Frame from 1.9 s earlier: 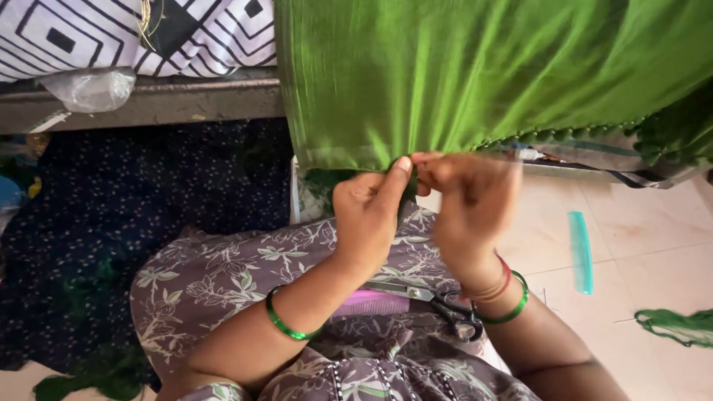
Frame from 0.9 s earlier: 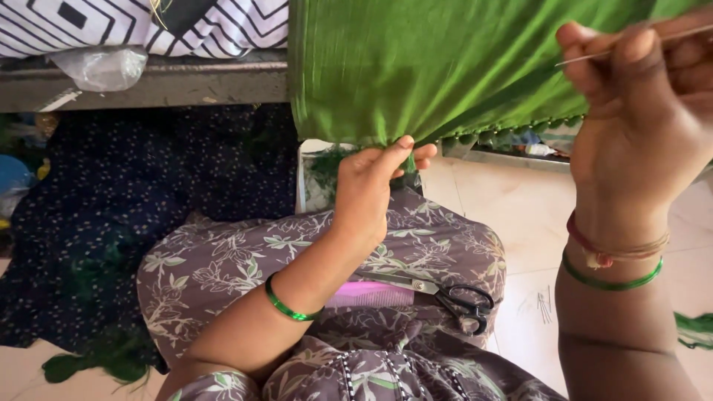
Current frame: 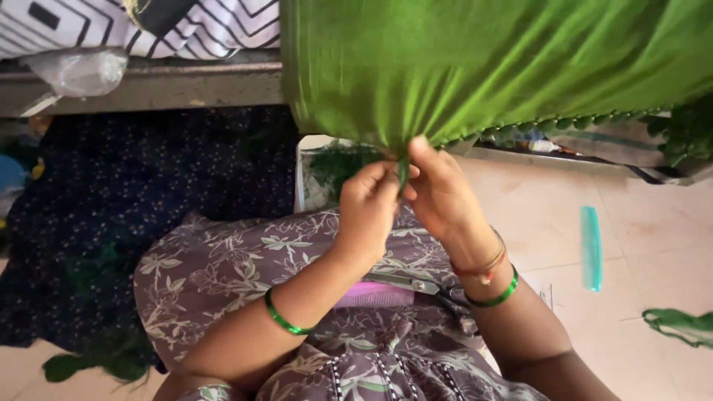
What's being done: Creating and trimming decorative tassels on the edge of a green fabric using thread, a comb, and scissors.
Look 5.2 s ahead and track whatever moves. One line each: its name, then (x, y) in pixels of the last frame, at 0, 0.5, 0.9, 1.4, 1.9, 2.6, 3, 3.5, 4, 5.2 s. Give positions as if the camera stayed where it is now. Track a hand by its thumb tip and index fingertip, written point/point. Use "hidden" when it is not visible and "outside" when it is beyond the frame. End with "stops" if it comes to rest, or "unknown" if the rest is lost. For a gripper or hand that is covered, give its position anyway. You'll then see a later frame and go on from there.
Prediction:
pink comb: (370, 295) (370, 295) (357, 306) (502, 168) (506, 150) (477, 209) (376, 300) stops
green thread bundle: (402, 176) (416, 177) (405, 164) (408, 157) (387, 192) (404, 175) (405, 161) (409, 182) (424, 185) (408, 167)
left hand: (396, 173)/(409, 174) (421, 149)/(413, 153) (423, 130)/(424, 133) (417, 130)/(420, 140) (415, 134)/(419, 143) (416, 137)/(420, 142) (400, 160)/(409, 161) (412, 158)/(407, 158) (419, 142)/(419, 150) (404, 164)/(416, 168)
right hand: (428, 142)/(397, 152) (426, 184)/(422, 188) (363, 302)/(352, 286) (475, 158)/(464, 155) (462, 164)/(446, 168) (441, 228)/(435, 227) (419, 212)/(419, 201) (425, 165)/(411, 171) (437, 183)/(417, 197) (430, 148)/(411, 151)

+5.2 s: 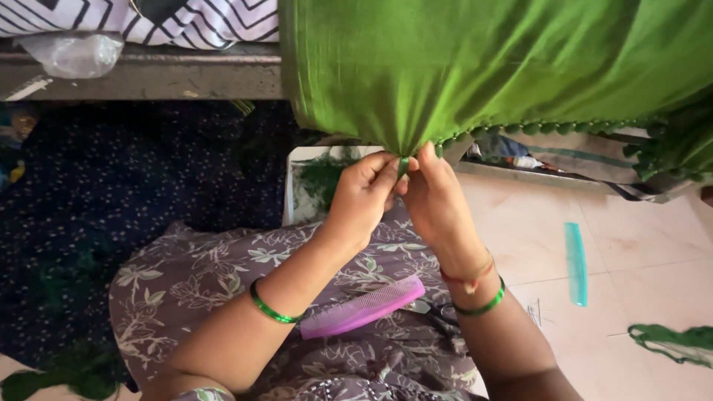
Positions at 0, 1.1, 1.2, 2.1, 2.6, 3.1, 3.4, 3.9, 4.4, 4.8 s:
green thread bundle: (402, 169) (403, 184) (399, 184) (401, 177) (393, 178) (392, 186) (401, 186) (401, 186) (395, 188) (394, 180)
thin gold thread: hidden hidden hidden hidden (492, 350) (436, 190) hidden hidden hidden (433, 179)
left hand: (398, 166)/(411, 170) (403, 164)/(398, 152) (406, 160)/(406, 157) (403, 155)/(393, 154) (401, 156)/(395, 154) (405, 161)/(392, 164) (410, 166)/(398, 166) (411, 164)/(400, 166) (411, 160)/(399, 163) (405, 153)/(397, 155)
right hand: (425, 151)/(406, 153) (421, 158)/(410, 159) (418, 163)/(407, 164) (548, 308)/(516, 300) (492, 276)/(482, 280) (469, 200)/(459, 200) (604, 355)/(595, 392) (587, 355)/(577, 387) (466, 241)/(462, 251) (455, 200)/(450, 199)

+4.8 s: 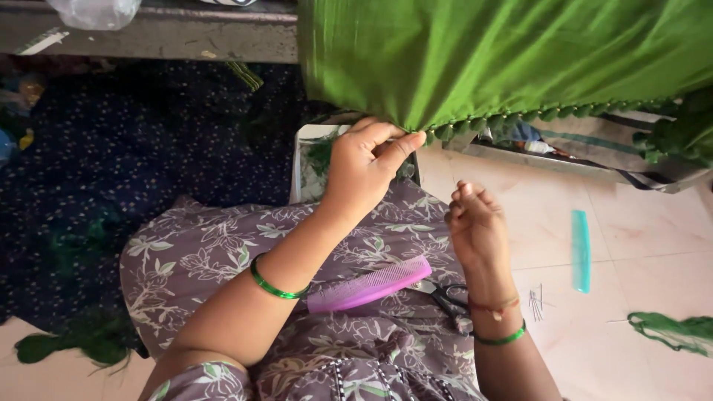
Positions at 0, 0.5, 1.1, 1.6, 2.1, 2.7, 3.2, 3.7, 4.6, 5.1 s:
green thread bundle: (408, 167) (411, 171) (407, 161) (406, 182) (412, 152) (409, 155) (402, 176) (402, 164) (401, 173) (401, 149)
thin gold thread: (446, 167) (424, 186) (436, 148) (381, 135) (419, 185) (405, 176) (418, 135) (410, 125) (424, 152) (414, 127)
left hand: (421, 139)/(412, 141) (417, 128)/(424, 133) (414, 127)/(414, 139) (418, 142)/(422, 149) (417, 128)/(419, 138) (416, 132)/(413, 142) (419, 147)/(410, 153) (406, 134)/(407, 124) (412, 150)/(412, 144) (414, 147)/(414, 134)
right hand: (466, 190)/(461, 189) (440, 189)/(436, 184) (627, 224)/(597, 210) (412, 193)/(403, 147) (451, 224)/(453, 181) (421, 185)/(426, 171) (432, 118)/(427, 111) (408, 105)/(407, 102) (451, 163)/(436, 161) (425, 120)/(420, 118)

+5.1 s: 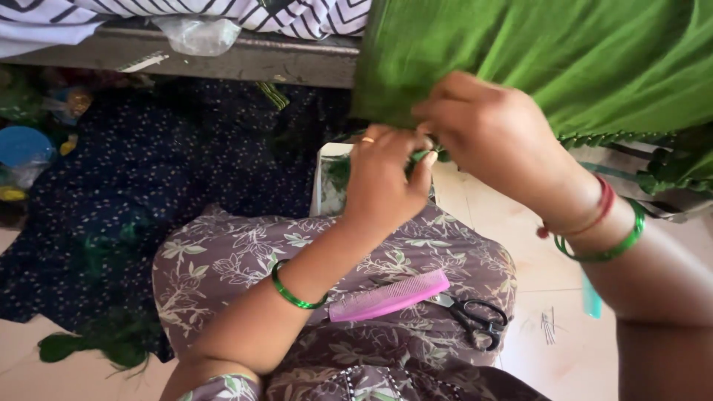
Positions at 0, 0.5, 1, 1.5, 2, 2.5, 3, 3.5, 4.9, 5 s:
green thread bundle: (416, 163) (414, 183) (412, 181) (436, 182) (414, 182) (415, 182) (415, 182) (422, 185) (414, 193) (416, 197)
thin gold thread: (429, 143) (440, 155) (435, 164) (428, 141) (428, 155) (424, 162) (420, 157) (433, 168) (427, 171) (425, 167)
left hand: (429, 161)/(428, 148) (419, 164)/(423, 156) (422, 162)/(422, 155) (426, 162)/(431, 150) (423, 163)/(419, 153) (397, 141)/(397, 149) (407, 152)/(400, 146) (431, 175)/(424, 169) (419, 167)/(419, 170) (420, 170)/(420, 170)
right hand: (440, 136)/(436, 133) (459, 162)/(461, 155) (461, 175)/(451, 174) (438, 142)/(434, 137) (441, 151)/(444, 151) (437, 156)/(438, 164) (432, 160)/(434, 165) (439, 155)/(444, 153) (430, 180)/(435, 162) (430, 175)/(435, 162)

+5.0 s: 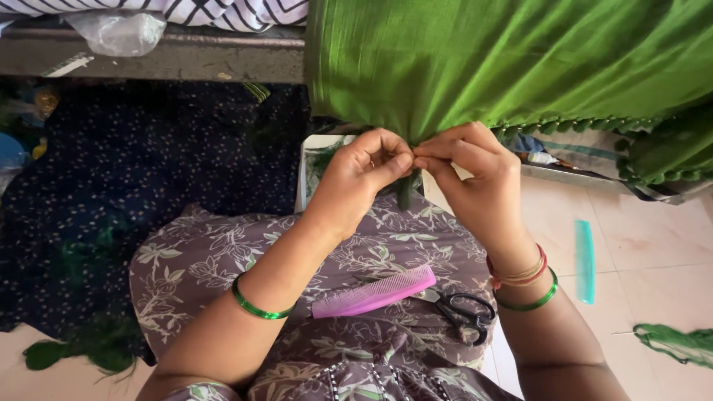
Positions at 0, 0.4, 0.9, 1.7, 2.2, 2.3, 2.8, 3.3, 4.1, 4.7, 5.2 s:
green thread bundle: (404, 187) (407, 176) (415, 171) (414, 187) (406, 184) (406, 184) (406, 184) (412, 176) (399, 181) stops
thin gold thread: (413, 156) (420, 152) (422, 155) (426, 152) (429, 156) (423, 157) (410, 151) (423, 151) (401, 135) (426, 156) (414, 155)
left hand: (408, 159)/(408, 159) (408, 163)/(405, 162) (409, 175)/(407, 170) (428, 188)/(425, 175) (408, 157)/(420, 138) (403, 165)/(408, 152) (400, 140)/(387, 145) (416, 158)/(414, 156) (401, 150)/(397, 145) (420, 163)/(416, 158) (395, 138)/(382, 143)
right hand: (418, 164)/(422, 151) (444, 141)/(446, 134) (439, 134)/(436, 130) (427, 171)/(429, 169) (434, 170)/(437, 169) (434, 170)/(436, 167) (445, 167)/(423, 158) (433, 164)/(436, 156) (417, 153)/(405, 138) (429, 166)/(434, 154) (435, 158)/(448, 159)

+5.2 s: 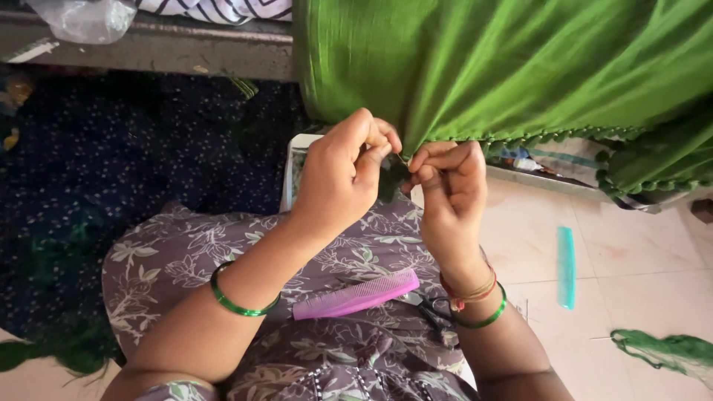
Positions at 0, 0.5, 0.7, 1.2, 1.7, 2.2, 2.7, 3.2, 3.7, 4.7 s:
black-handled scissors: (424, 304) (424, 304) (424, 304) (428, 303) (462, 317) (468, 234) (455, 217) (494, 211) (487, 174) (470, 189)
green thread bundle: (390, 180) (390, 180) (390, 180) (390, 180) (390, 180) (390, 180) (390, 180) (371, 137) (379, 170) (365, 189)
thin gold thread: (403, 160) (394, 163) (390, 155) (390, 117) (401, 122) (389, 136) (385, 137) hidden hidden hidden
left hand: (384, 144)/(371, 148) (388, 172)/(387, 170) (385, 170)/(383, 169) (383, 120)/(379, 122) (395, 136)/(392, 138) (375, 144)/(371, 151) (374, 145)/(368, 151) (401, 115)/(397, 112) (391, 138)/(401, 141) (375, 165)/(382, 174)
right hand: (423, 163)/(436, 165) (399, 191)/(398, 190) (404, 232)/(399, 229) (444, 335)/(433, 302) (485, 355)/(475, 340) (487, 286)/(489, 283) (475, 273)/(480, 271) (502, 261)/(510, 247) (499, 231)/(529, 203) (485, 240)/(506, 217)

